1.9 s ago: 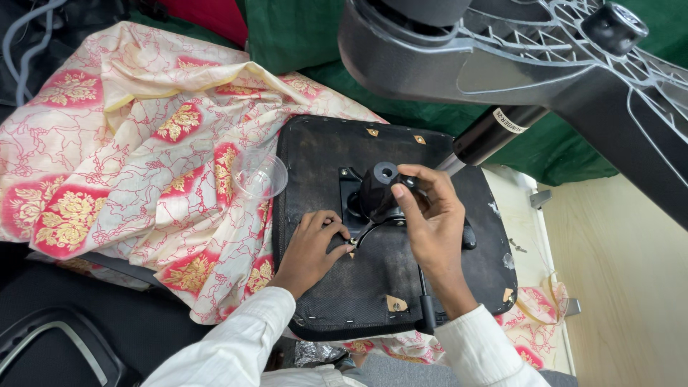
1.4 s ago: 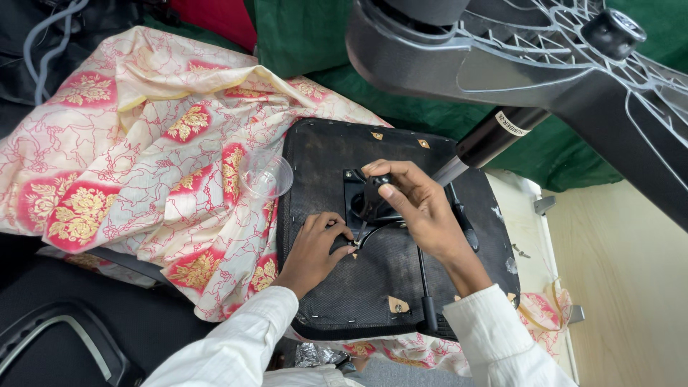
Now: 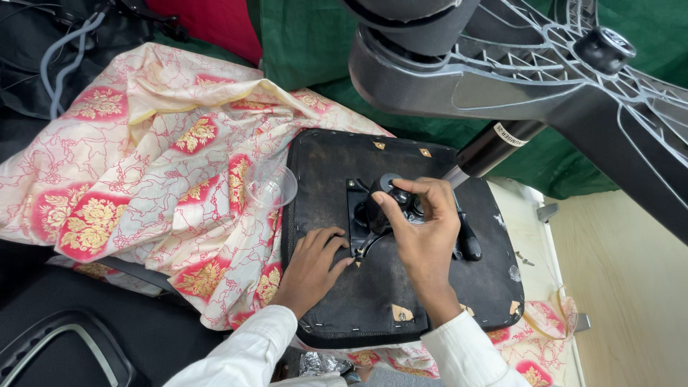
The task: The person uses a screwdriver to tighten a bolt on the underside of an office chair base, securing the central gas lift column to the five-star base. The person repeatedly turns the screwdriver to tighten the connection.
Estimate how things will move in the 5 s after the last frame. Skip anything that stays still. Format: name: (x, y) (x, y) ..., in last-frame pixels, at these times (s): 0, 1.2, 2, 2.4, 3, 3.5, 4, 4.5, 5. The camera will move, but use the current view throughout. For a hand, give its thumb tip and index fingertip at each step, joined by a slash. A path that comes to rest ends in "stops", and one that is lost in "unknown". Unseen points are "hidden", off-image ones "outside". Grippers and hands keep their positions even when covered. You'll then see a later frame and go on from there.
black-handled screwdriver: (382, 218) (385, 222) (396, 211) (393, 213) (385, 211) (392, 205) (380, 211) (393, 207) (389, 218)
left hand: (350, 263)/(345, 245) (363, 249)/(362, 245) (354, 265)/(348, 241) (352, 262)/(353, 235) (352, 261)/(354, 238) stops
right hand: (378, 196)/(394, 184) (384, 201)/(393, 190) (421, 194)/(420, 177) (400, 194)/(414, 173) (392, 184)/(402, 176) (412, 184)/(408, 168) (380, 194)/(393, 179) (413, 185)/(405, 168) (390, 193)/(403, 185)

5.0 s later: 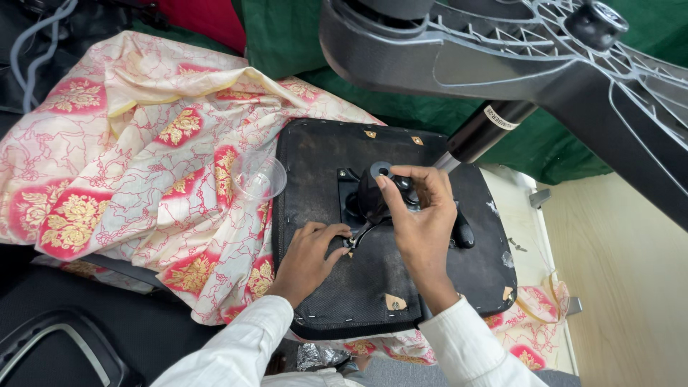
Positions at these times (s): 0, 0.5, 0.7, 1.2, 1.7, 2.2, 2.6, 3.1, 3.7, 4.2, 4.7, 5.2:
black-handled screwdriver: (380, 206) (361, 211) (376, 206) (377, 208) (380, 206) (384, 205) (377, 199) (385, 204) (397, 208) (395, 206) (394, 206) (379, 214)
left hand: (346, 252)/(347, 230) (345, 255)/(336, 220) (344, 253)/(338, 225) (373, 230)/(374, 198) (383, 220)/(374, 201) (392, 220)/(373, 201) (383, 216)/(385, 193) (383, 210)/(378, 193) (391, 217)/(408, 193) (390, 218)/(389, 184) (391, 223)/(396, 206) (378, 224)/(374, 208)
right hand: (380, 181)/(392, 172) (363, 203)/(370, 185) (388, 189)/(392, 173) (380, 186)/(396, 179) (385, 187)/(394, 172) (388, 185)/(392, 166) (381, 182)/(386, 160) (382, 188)/(390, 171) (398, 191)/(407, 176) (403, 191)/(406, 169) (400, 191)/(403, 169) (383, 190)/(386, 175)

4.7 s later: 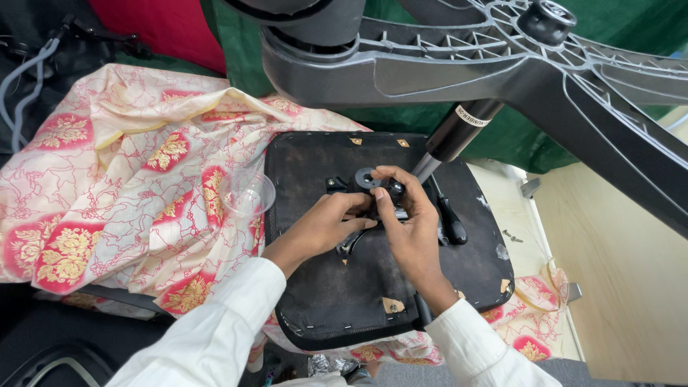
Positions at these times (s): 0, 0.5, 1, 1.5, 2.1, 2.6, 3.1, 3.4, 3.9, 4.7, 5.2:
black-handled screwdriver: (376, 207) (361, 217) (363, 212) (388, 205) (373, 212) (369, 212) (367, 211) (366, 209) (365, 210) (360, 209) (371, 206)
left hand: (376, 224)/(380, 208) (363, 227)/(356, 212) (359, 223)/(364, 157) (378, 211)/(406, 162) (374, 226)/(361, 194) (369, 231)/(362, 190) (363, 222)/(357, 186) (369, 223)/(356, 184) (369, 226)/(364, 209) (371, 217)/(350, 200) (387, 216)/(357, 190)
right hand: (379, 193)/(380, 171) (362, 193)/(364, 178) (362, 192)/(364, 179) (368, 195)/(372, 177) (377, 191)/(385, 162) (369, 193)/(372, 163) (367, 191)/(371, 162) (368, 189)/(372, 160) (365, 190)/(372, 159) (356, 180)/(365, 176) (370, 182)/(386, 174)

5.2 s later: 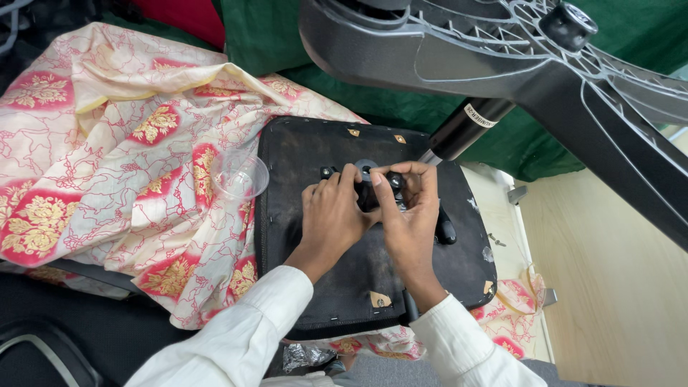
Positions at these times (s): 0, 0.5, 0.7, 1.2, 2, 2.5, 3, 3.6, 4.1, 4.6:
black-handled screwdriver: (372, 200) (366, 201) (369, 198) (367, 199) (365, 203) (360, 201) (347, 201) (364, 196) (355, 198) (383, 207)
left hand: (386, 212)/(358, 182) (320, 259)/(309, 217) (321, 260)/(307, 221) (322, 261)/(306, 219) (322, 259)/(305, 221) (333, 247)/(328, 228) (336, 248)/(331, 237) (335, 250)/(332, 233) (335, 249)/(330, 234) (333, 249)/(336, 237)
right hand: (376, 176)/(392, 169) (380, 178)/(386, 161) (388, 176)/(389, 161) (377, 175)/(386, 161) (381, 182)/(385, 170) (370, 180)/(368, 163) (351, 183)/(348, 167) (371, 174)/(378, 154) (358, 175)/(366, 155) (373, 201)/(404, 168)

